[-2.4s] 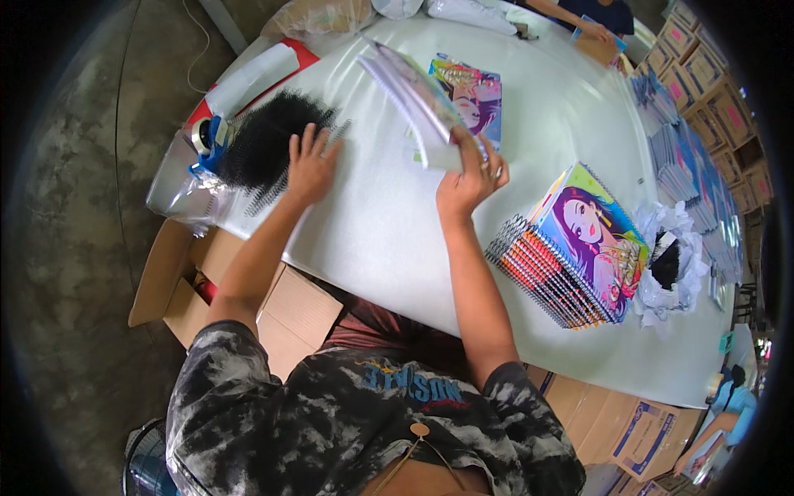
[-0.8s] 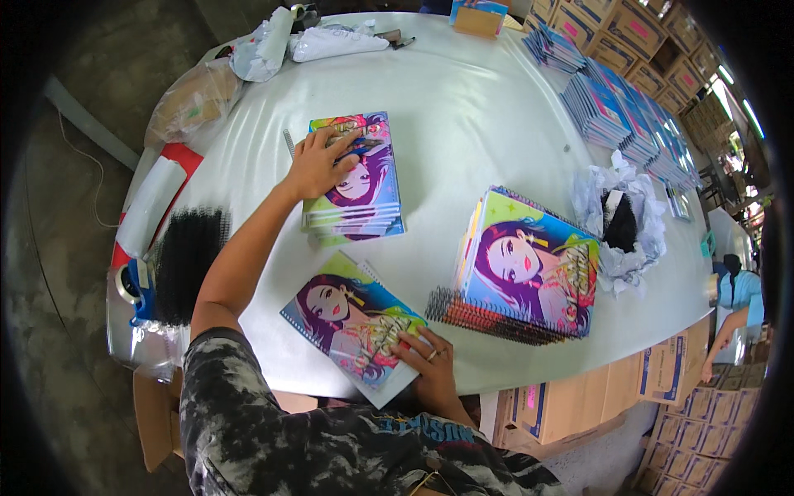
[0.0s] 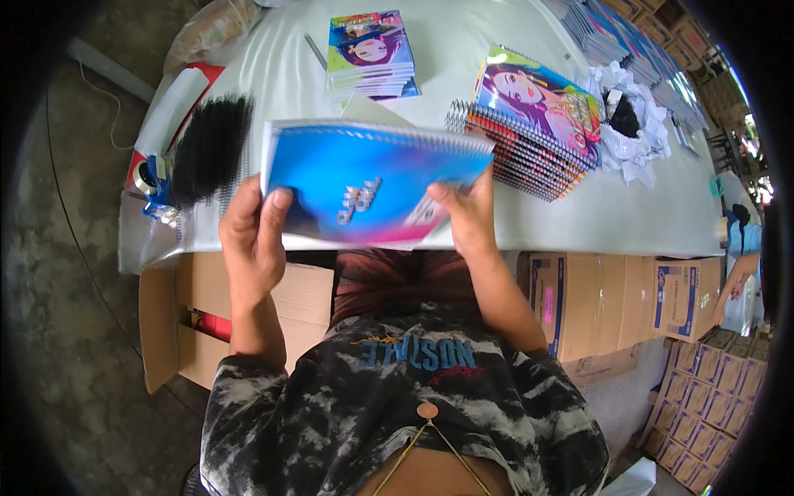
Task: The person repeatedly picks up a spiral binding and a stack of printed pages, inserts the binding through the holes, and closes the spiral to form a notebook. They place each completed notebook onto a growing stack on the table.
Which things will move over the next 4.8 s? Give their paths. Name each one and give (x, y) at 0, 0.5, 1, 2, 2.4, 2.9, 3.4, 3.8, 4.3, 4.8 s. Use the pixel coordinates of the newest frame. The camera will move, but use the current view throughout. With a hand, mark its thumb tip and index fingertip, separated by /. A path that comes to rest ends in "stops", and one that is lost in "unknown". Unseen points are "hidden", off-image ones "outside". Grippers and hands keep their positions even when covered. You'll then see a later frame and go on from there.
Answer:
colorful Glam Girl notebook: (376, 182) (353, 164) (368, 167) (405, 179) (405, 168) (405, 182) (405, 188) stops
left hand: (282, 189)/(288, 178) (276, 185)/(281, 166) (315, 210)/(328, 195) (334, 181)/(313, 159) (358, 184)/(346, 169) (363, 189)/(354, 169) (320, 169)/(329, 146) (326, 155)/(338, 154) (357, 196)/(355, 177) (261, 135)/(250, 128)
right hand: (425, 187)/(474, 130) (505, 166)/(499, 142) (395, 207)/(377, 192) (443, 191)/(478, 152) (441, 186)/(451, 172) (434, 196)/(438, 186) (445, 198)/(461, 179) (454, 189)/(470, 173) (440, 204)/(439, 179) (448, 205)/(440, 186)

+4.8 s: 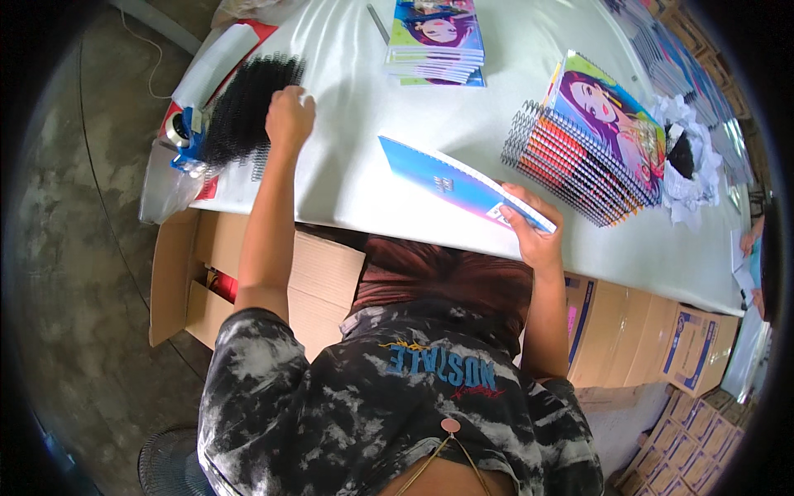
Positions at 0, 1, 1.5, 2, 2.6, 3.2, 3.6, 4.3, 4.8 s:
colorful Glam Girl notebook: (462, 188) (469, 170) (466, 175) (464, 178) (460, 185) (456, 190) (454, 181) (438, 207) (428, 212)
black spiral binding coil: hidden (362, 133) (350, 137) (372, 117) (380, 128) (377, 132) (376, 116) (362, 137) (359, 160)
left hand: (312, 99)/(300, 91) (383, 114)/(380, 134) (383, 98)/(383, 129) (393, 124)/(394, 107) (382, 144)/(387, 122) (389, 143)/(388, 128) (378, 130)/(388, 107) (400, 238)/(381, 150) (412, 231)/(369, 140)
right hand: (504, 210)/(501, 189) (511, 191)/(512, 169) (508, 198)/(504, 176) (501, 205)/(497, 180) (496, 211)/(491, 186) (492, 215)/(485, 190) (493, 209)/(488, 181) (462, 231)/(465, 203) (461, 234)/(462, 208)

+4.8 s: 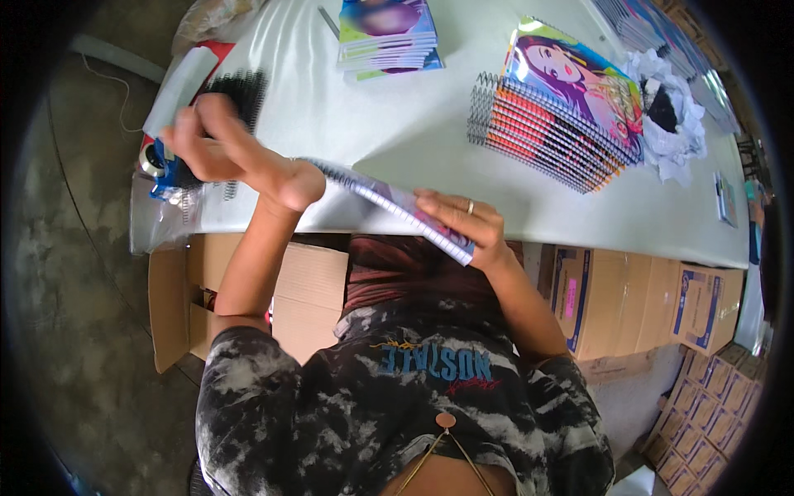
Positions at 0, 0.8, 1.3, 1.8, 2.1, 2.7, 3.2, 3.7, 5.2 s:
colorful Glam Girl notebook: (391, 208) (386, 192) (373, 172) (375, 161) (373, 240) (397, 217) (418, 216) (610, 75) (576, 80)
colorful Glam Girl notebook: (386, 16) (386, 16) (386, 16) (386, 16) (386, 16) (386, 16) (386, 16) (386, 16) (377, 164)
black spiral binding coil: (316, 167) (335, 169) (343, 145) (347, 127) (399, 184) (439, 176) (471, 199) hidden (588, 45)
left hand: (382, 228)/(321, 147) (412, 280)/(414, 219) (422, 258)/(411, 179) (441, 266)/(380, 170) (333, 203)/(327, 172) (395, 170)/(400, 162) (407, 183)/(419, 169) outside (260, 149)/(264, 117)
right hand: (428, 226)/(425, 199) (416, 214)/(413, 184) (410, 218)/(408, 185) (387, 243)/(385, 165) (362, 197)/(363, 161) (417, 176)/(419, 178) (430, 193)/(442, 176) (705, 188)/(692, 146) (467, 176)/(478, 129)

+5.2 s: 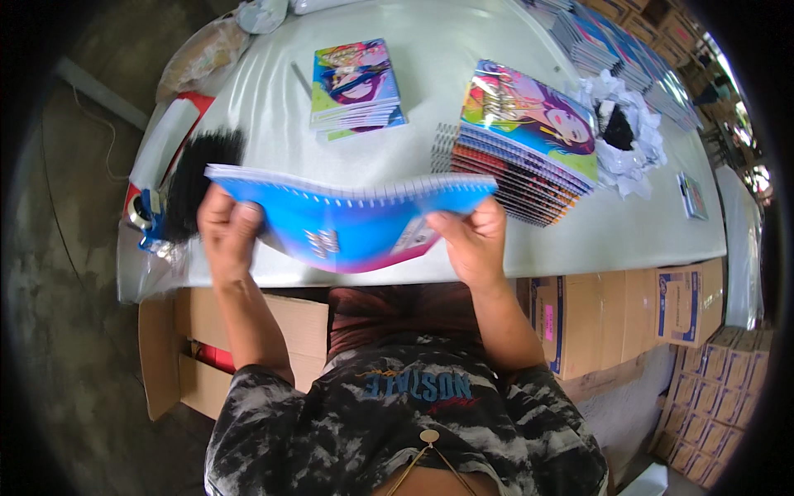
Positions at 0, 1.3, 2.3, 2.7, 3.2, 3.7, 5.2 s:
colorful Glam Girl notebook: (351, 221) (401, 201) (394, 217) (394, 229) (391, 245) (385, 263) (380, 247)
black spiral binding coil: hidden (300, 179) (307, 181) (312, 193) (305, 195) (319, 225) (359, 235)
left hand: (248, 212)/(249, 181) (312, 171)/(312, 183) (317, 191)/(322, 166) (319, 205)/(321, 164) (363, 273)/(320, 202) (376, 248)/(323, 170) (404, 252)/(364, 162)
right hand: (430, 228)/(438, 185) (440, 212)/(438, 189) (433, 232)/(421, 210) (431, 245)/(419, 225) (413, 265)/(409, 241) (414, 274)/(409, 252) (398, 261)/(391, 239)

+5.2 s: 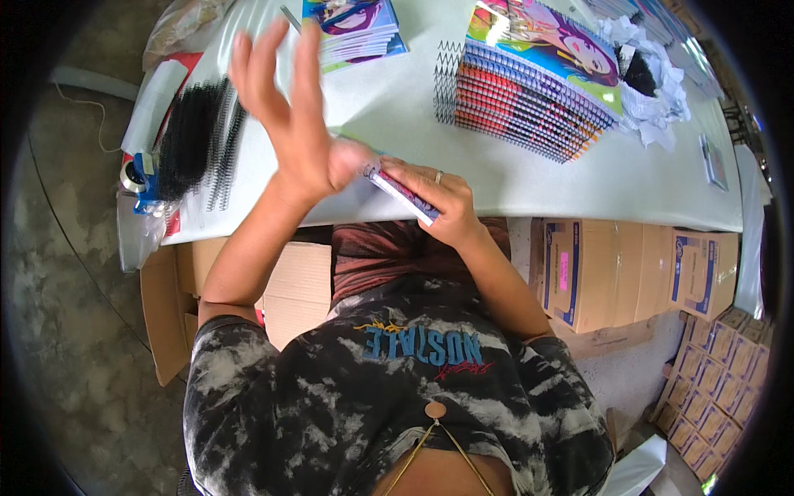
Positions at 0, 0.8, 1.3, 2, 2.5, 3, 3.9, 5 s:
colorful Glam Girl notebook: (378, 177) (368, 153) (363, 182) (372, 182) (353, 159) (375, 222) (407, 202) (544, 45)
black spiral binding coil: (347, 159) (295, 107) (309, 150) (322, 143) (330, 139) (417, 176) (453, 184) (531, 81)
left hand: (402, 178)/(349, 75) (386, 177)/(333, 85) (377, 227)/(336, 149) (413, 236)/(392, 153) (411, 258)/(385, 181) (342, 166)/(345, 157) (401, 173)/(405, 165) (449, 26)/(447, 47)
right hand: (399, 193)/(389, 167) (405, 168)/(395, 143) (393, 184)/(379, 161) (380, 191)/(371, 156) (374, 188)/(372, 144) (361, 171)/(359, 150) (411, 179)/(421, 171) (615, 98)/(614, 90)

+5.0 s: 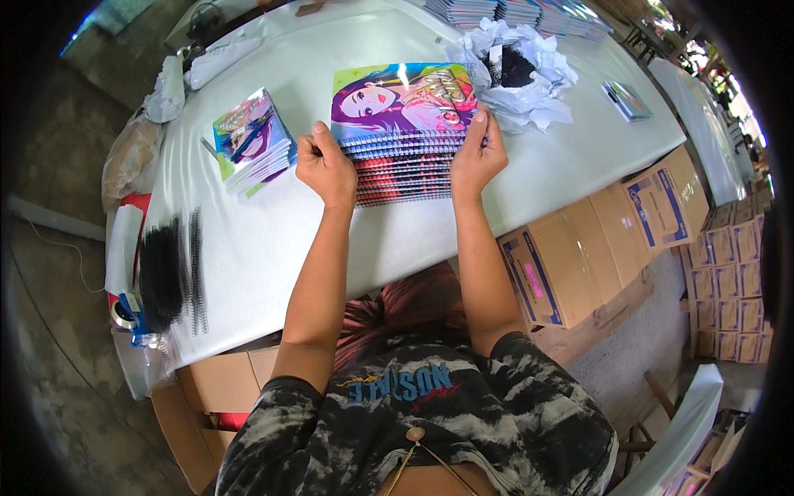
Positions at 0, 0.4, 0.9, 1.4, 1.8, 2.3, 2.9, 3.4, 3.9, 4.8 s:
colorful Glam Girl notebook: (248, 131) (248, 131) (225, 101) (319, 248) (344, 228) (341, 222) (338, 223) (328, 235) (319, 244) (328, 275)
black spiral binding coil: hidden hidden hidden hidden (182, 245) (243, 287) (241, 224) (230, 240) (232, 244) (225, 258)
left hand: (318, 128)/(326, 145) (261, 143)/(256, 134) (190, 114)/(187, 107) (208, 254)/(201, 247) (183, 238)/(182, 243) (269, 236)/(274, 222) (248, 215)/(250, 222) (247, 243)/(242, 226) (236, 244)/(230, 227) (298, 303)/(229, 272)
right hand: (478, 114)/(478, 106) (501, 149)/(505, 134) (476, 197)/(481, 172) (360, 243)/(353, 231) (379, 225)/(372, 205) (374, 222)/(365, 201) (369, 223)/(360, 204) (362, 236)/(351, 220) (349, 246)/(329, 229) (346, 283)/(332, 267)

